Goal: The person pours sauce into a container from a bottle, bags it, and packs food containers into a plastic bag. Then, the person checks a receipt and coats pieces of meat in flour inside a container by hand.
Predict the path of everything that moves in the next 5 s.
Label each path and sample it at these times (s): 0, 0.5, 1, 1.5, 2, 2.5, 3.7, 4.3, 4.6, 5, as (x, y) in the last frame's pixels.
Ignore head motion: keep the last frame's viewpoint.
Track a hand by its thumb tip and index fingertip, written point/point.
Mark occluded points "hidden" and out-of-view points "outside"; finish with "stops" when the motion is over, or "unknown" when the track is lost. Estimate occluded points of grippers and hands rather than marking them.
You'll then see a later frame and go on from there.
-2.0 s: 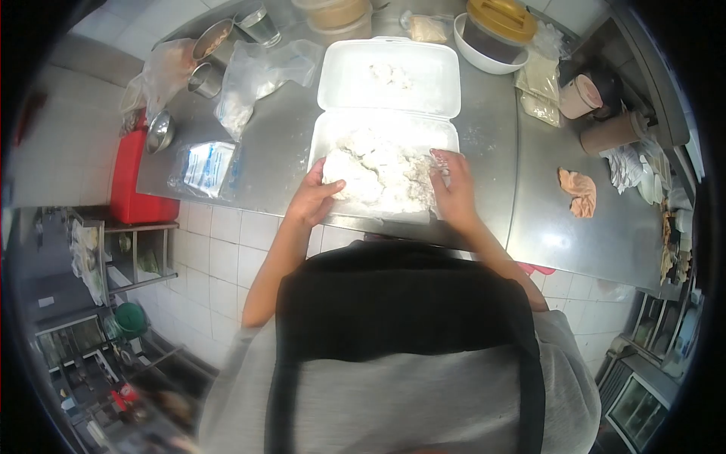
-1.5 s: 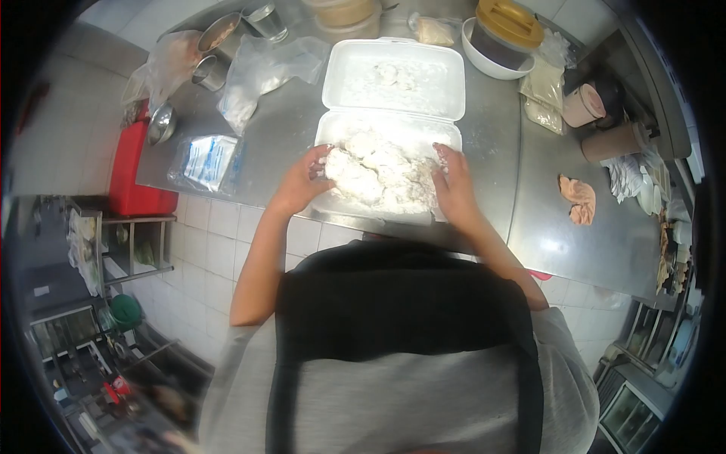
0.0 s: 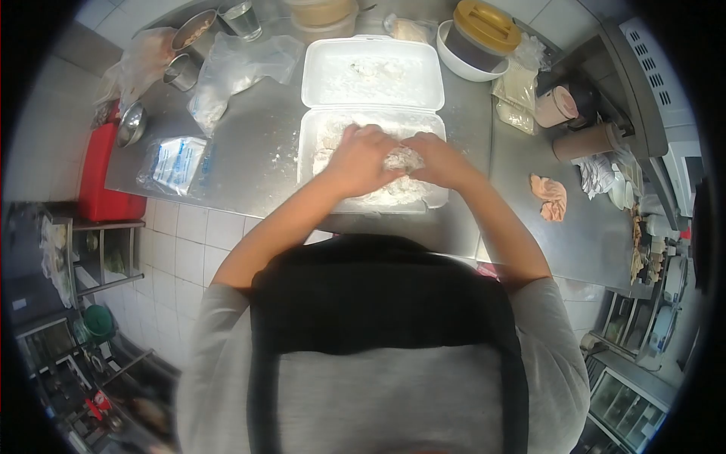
flour-coated piece of meat: (403, 160) (412, 169) (416, 165) (417, 162) (412, 163) (412, 161) (416, 155) (423, 137) (409, 85) (360, 82)
left hand: (395, 171)/(393, 146) (396, 189)/(394, 164) (405, 185)/(400, 158) (405, 181)/(397, 161) (405, 180)/(396, 162) (405, 181)/(397, 167) (406, 178)/(405, 169) (406, 177)/(400, 174) (408, 179)/(404, 167) (327, 152)/(324, 131)
right hand: (415, 172)/(407, 148) (410, 173)/(401, 162) (406, 171)/(400, 162) (409, 167)/(404, 159) (410, 171)/(405, 162) (411, 168)/(409, 159) (414, 163)/(412, 151) (419, 134)/(412, 125) (404, 93)/(402, 83) (363, 90)/(366, 74)

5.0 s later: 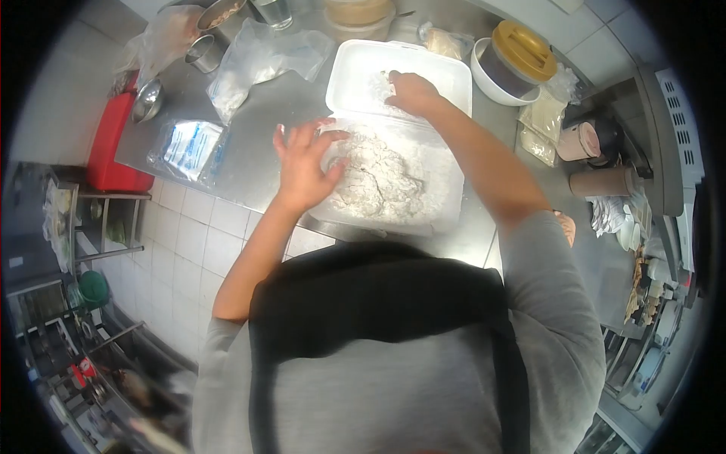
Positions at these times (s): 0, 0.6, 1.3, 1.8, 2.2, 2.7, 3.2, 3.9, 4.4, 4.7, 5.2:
flour-coated piece of meat: (399, 195) (396, 202) (397, 205) (413, 194) (416, 184) (420, 177) (422, 176) (422, 178) (427, 185) (430, 95) (402, 94)
left hand: (346, 163)/(346, 141) (372, 203)/(378, 193) (379, 229)/(378, 214) (405, 208)/(408, 193) (420, 217)/(426, 199) (400, 188)/(429, 157) (405, 188)/(431, 163) (408, 187)/(425, 164) (407, 185)/(426, 163) (407, 183)/(424, 162) (372, 167)/(378, 150)
right hand: (390, 99)/(395, 83) (403, 187)/(415, 172) (400, 185)/(401, 182) (416, 168)/(408, 167) (426, 188)/(422, 188) (429, 185)/(427, 181) (415, 191)/(426, 176) (411, 195)/(422, 175) (435, 189)/(438, 173) (421, 102)/(424, 85) (420, 95)/(418, 97)

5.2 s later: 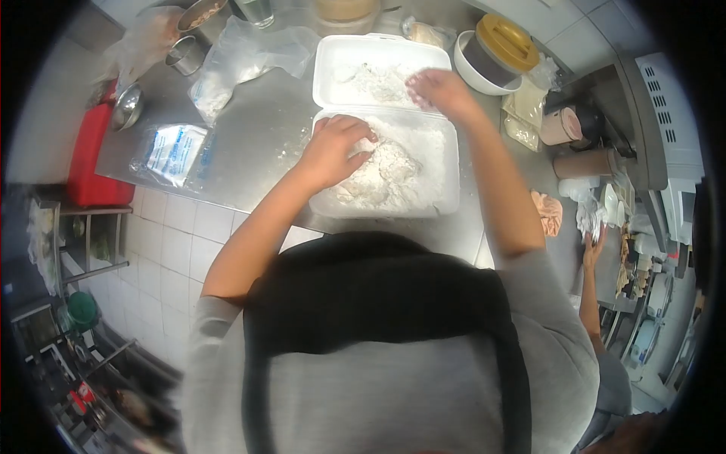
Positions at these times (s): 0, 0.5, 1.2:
flour-coated piece of meat: (389, 168) (411, 186) (409, 182)
left hand: (367, 159)/(373, 142) (391, 191)/(397, 158) (397, 192)/(393, 176)
right hand: (411, 87)/(408, 89) (411, 190)/(415, 163) (407, 167)/(404, 162)

